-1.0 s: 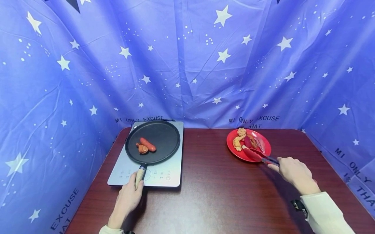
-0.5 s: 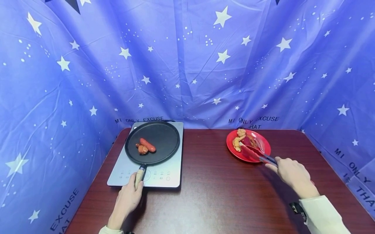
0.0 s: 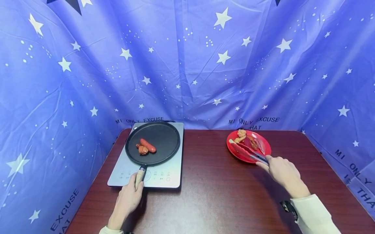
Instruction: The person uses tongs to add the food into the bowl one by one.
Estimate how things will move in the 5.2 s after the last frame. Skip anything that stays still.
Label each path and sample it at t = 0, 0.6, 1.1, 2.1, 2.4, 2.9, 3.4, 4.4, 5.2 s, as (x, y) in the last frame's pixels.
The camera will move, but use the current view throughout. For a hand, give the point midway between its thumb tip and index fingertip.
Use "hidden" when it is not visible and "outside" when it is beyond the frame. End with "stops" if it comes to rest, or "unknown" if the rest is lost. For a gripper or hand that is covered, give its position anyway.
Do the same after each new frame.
red-tipped metal tongs: (251, 154) (241, 150) (232, 148) (210, 146) (204, 146) (191, 145) (181, 146) (173, 147) (168, 145)
pale yellow food slice: (232, 142) (221, 138) (213, 137) (191, 136) (185, 137) (173, 138) (163, 139) (157, 141) (153, 138)
right hand: (268, 165) (258, 161) (249, 158) (227, 156) (220, 155) (208, 155) (197, 154) (188, 153) (182, 151)

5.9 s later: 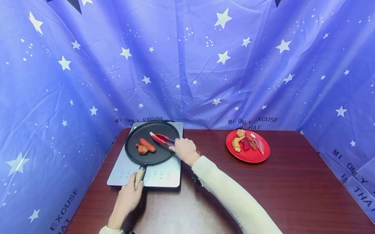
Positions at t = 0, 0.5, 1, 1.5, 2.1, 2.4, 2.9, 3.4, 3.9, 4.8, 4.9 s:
red-tipped metal tongs: (165, 141) (163, 144) (169, 143) (184, 138) (210, 138) (219, 140) (236, 145) (245, 148) (245, 150) stops
right hand: (179, 147) (177, 148) (182, 149) (199, 147) (224, 149) (234, 151) (249, 158) (258, 162) (256, 165) (259, 165) (260, 166)

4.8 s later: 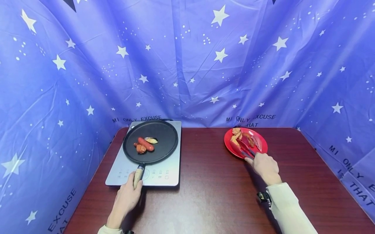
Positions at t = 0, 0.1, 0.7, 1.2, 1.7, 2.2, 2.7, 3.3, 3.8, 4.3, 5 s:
red-tipped metal tongs: (244, 149) (245, 149) (246, 150) (247, 151) (247, 151) (242, 148) (234, 144) (224, 142) (212, 140) (199, 140) (183, 143)
golden chicken wing: (234, 140) (234, 140) (235, 138) (236, 138) (236, 137) (231, 134) (222, 130) (210, 128) (199, 127) (185, 129) (170, 133)
right hand: (257, 163) (258, 163) (260, 164) (262, 165) (262, 164) (257, 161) (249, 157) (239, 155) (228, 154) (216, 154) (200, 154)

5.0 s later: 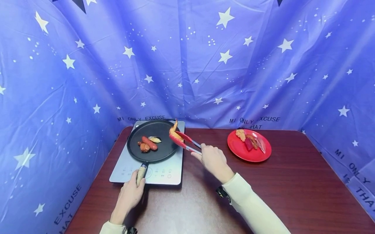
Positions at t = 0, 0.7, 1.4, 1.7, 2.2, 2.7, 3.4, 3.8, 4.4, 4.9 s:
red-tipped metal tongs: (186, 142) (184, 145) (180, 144) (179, 144) (177, 143) (176, 142) (174, 140) (172, 139) (169, 137) (167, 136)
golden chicken wing: (173, 132) (170, 135) (168, 135) (167, 135) (166, 135) (165, 134) (163, 133) (162, 132) (159, 130) (157, 130)
right hand: (203, 154) (198, 154) (194, 152) (193, 151) (191, 150) (189, 149) (186, 146) (184, 145) (181, 143) (180, 142)

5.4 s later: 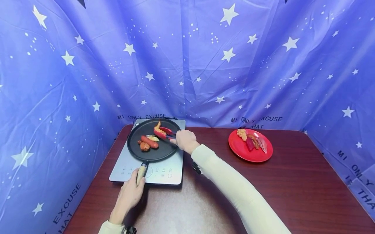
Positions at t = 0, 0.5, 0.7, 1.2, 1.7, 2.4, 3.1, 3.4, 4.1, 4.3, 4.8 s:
red-tipped metal tongs: (168, 135) (170, 132) (175, 131) (196, 129) (213, 129) (233, 131) (244, 135) (246, 135) (247, 140) stops
right hand: (180, 141) (184, 141) (189, 139) (210, 138) (228, 140) (246, 140) (255, 146) (258, 146) (259, 149) stops

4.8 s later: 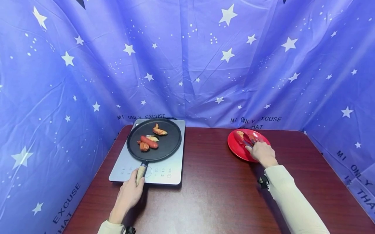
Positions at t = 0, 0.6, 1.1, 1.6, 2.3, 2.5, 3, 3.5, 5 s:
red-tipped metal tongs: (245, 141) (245, 143) (246, 145) (246, 144) (240, 143) (237, 144) (230, 143) (223, 144) (193, 142)
breaded fried chicken piece: (240, 135) (239, 135) (239, 136) (238, 133) (230, 131) (227, 131) (220, 132) (213, 136) (183, 135)
right hand: (257, 150) (258, 153) (260, 155) (260, 156) (254, 153) (252, 154) (246, 156) (238, 157) (208, 153)

